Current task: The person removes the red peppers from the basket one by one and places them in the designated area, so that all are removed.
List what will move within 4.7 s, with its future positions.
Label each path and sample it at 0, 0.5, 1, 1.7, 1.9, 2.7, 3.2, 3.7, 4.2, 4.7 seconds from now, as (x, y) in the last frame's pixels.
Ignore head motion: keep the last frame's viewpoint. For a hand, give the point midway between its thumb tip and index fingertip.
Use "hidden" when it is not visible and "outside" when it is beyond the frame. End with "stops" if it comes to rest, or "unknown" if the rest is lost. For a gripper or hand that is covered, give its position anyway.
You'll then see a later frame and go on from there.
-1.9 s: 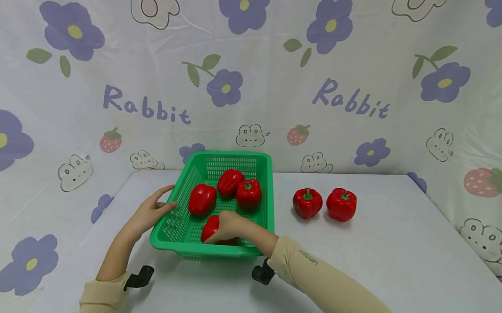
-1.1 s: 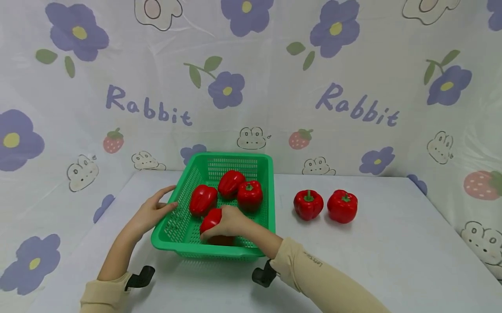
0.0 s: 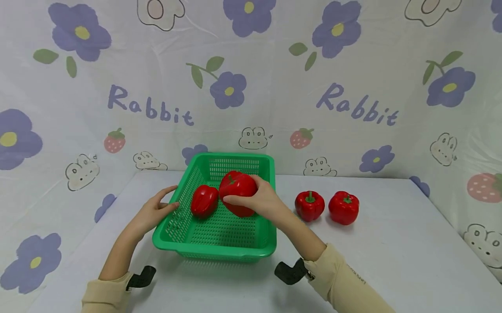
red bell pepper: (238, 193) (277, 173) (325, 164) (383, 181) (386, 189) (388, 208) stops
right hand: (240, 185) (276, 167) (322, 157) (375, 172) (380, 179) (381, 195) (380, 198) (383, 199) (385, 196) (386, 193)

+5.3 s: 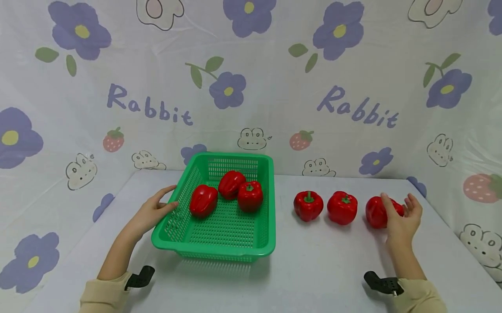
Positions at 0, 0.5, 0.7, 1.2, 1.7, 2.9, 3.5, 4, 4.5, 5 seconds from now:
red bell pepper: (250, 197) (250, 197) (250, 197) (250, 197) (250, 197) (250, 197) (250, 197) (250, 197) (246, 202) (236, 204)
right hand: (389, 190) (393, 181) (389, 175) (369, 163) (341, 154) (278, 156) (256, 165) (249, 175) (245, 184) (233, 189)

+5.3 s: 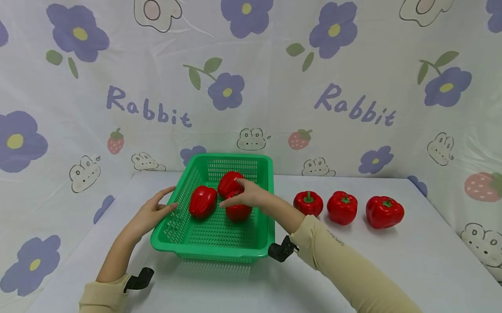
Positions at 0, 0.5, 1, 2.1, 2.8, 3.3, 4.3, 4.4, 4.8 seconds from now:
red bell pepper: (238, 206) (238, 205) (234, 206) (228, 207) (241, 199) (267, 190) (308, 218) (310, 221) (311, 232)
right hand: (235, 188) (239, 191) (236, 196) (231, 195) (243, 189) (268, 180) (304, 206) (306, 210) (307, 219)

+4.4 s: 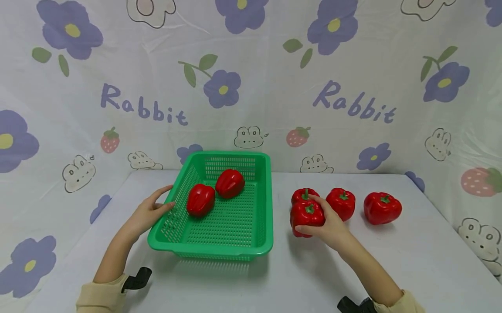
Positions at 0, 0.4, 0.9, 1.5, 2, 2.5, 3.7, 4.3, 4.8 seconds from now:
red bell pepper: (307, 218) (309, 229) stops
right hand: (304, 207) (305, 216) (304, 219) (305, 217) (305, 215) (307, 204) (271, 170) (250, 165) (240, 161)

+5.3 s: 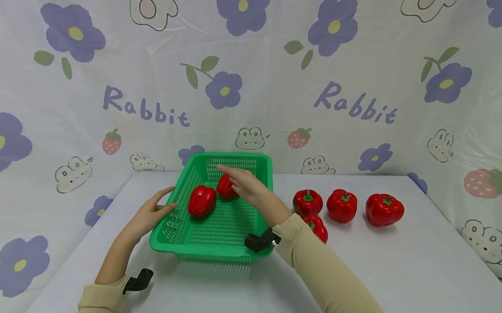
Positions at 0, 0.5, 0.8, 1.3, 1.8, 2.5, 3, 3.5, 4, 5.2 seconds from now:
red bell pepper: (202, 202) (202, 202) (202, 202) (202, 202) (200, 203) (197, 209) (195, 215) (194, 208) (193, 190) (263, 178)
right hand: (227, 167) (213, 176) (215, 179) (218, 187) (217, 185) (212, 194) (210, 200) (206, 194) (206, 180) (272, 177)

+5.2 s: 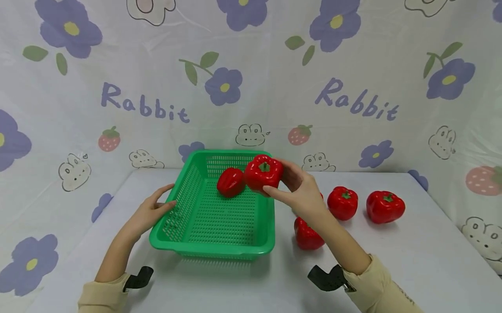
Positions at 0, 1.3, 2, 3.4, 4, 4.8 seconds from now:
red bell pepper: (264, 174) (354, 224) (352, 233) stops
right hand: (272, 172) (356, 215) (353, 221) (366, 205) (358, 190) (323, 173)

